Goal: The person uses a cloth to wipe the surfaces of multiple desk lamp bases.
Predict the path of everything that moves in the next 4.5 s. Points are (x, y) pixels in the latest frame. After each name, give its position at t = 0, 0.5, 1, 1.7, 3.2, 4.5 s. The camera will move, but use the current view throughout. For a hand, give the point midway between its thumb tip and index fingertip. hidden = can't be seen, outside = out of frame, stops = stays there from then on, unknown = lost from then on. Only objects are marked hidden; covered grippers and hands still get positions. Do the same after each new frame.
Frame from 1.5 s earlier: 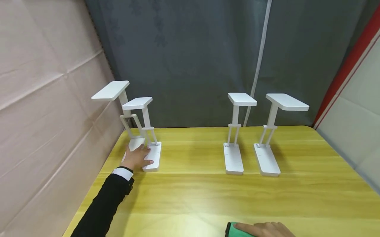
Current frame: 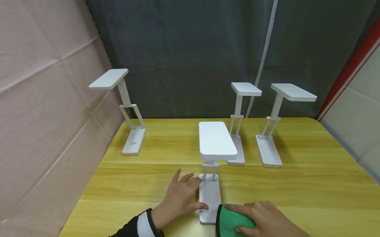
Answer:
green cloth with black trim: (236, 223) (225, 198) (226, 225) (210, 197) (232, 216) (240, 214)
right hand: (232, 221) (217, 192) (221, 225) (204, 191) (224, 210) (233, 212)

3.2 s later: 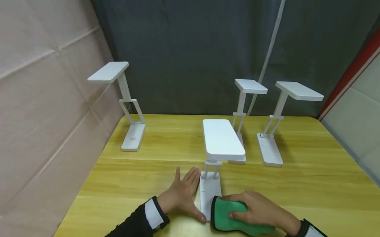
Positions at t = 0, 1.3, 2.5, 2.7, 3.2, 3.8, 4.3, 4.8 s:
green cloth with black trim: (235, 216) (242, 213) (238, 194) (241, 209) (230, 235) (228, 233) (209, 232) (234, 232)
right hand: (227, 209) (235, 212) (232, 191) (234, 207) outside outside outside (231, 236)

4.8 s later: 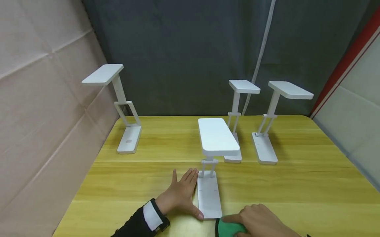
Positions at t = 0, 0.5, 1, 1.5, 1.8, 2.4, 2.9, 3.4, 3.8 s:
small white folding desk lamp: hidden hidden hidden (209, 161) (209, 161) (209, 161) (208, 157) (207, 153) (207, 150)
green cloth with black trim: (232, 230) (226, 193) (230, 211) (219, 195) (213, 198) (228, 224) (227, 198) (233, 225) (243, 220)
right hand: (229, 233) (219, 188) (221, 205) (211, 190) (207, 193) (219, 216) (219, 194) (228, 224) (237, 215)

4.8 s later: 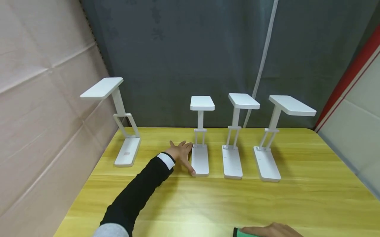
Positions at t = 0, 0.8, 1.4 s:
left hand: (195, 159) (129, 150) unknown

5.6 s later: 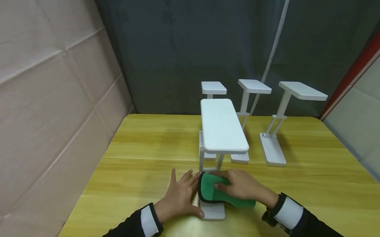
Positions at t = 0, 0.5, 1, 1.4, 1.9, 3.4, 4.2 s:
green cloth with black trim: (220, 190) (223, 204) (228, 226) (227, 185) (233, 216) (236, 225) (239, 195)
right hand: (212, 186) (215, 197) (221, 222) (220, 179) (228, 214) (230, 222) (231, 188)

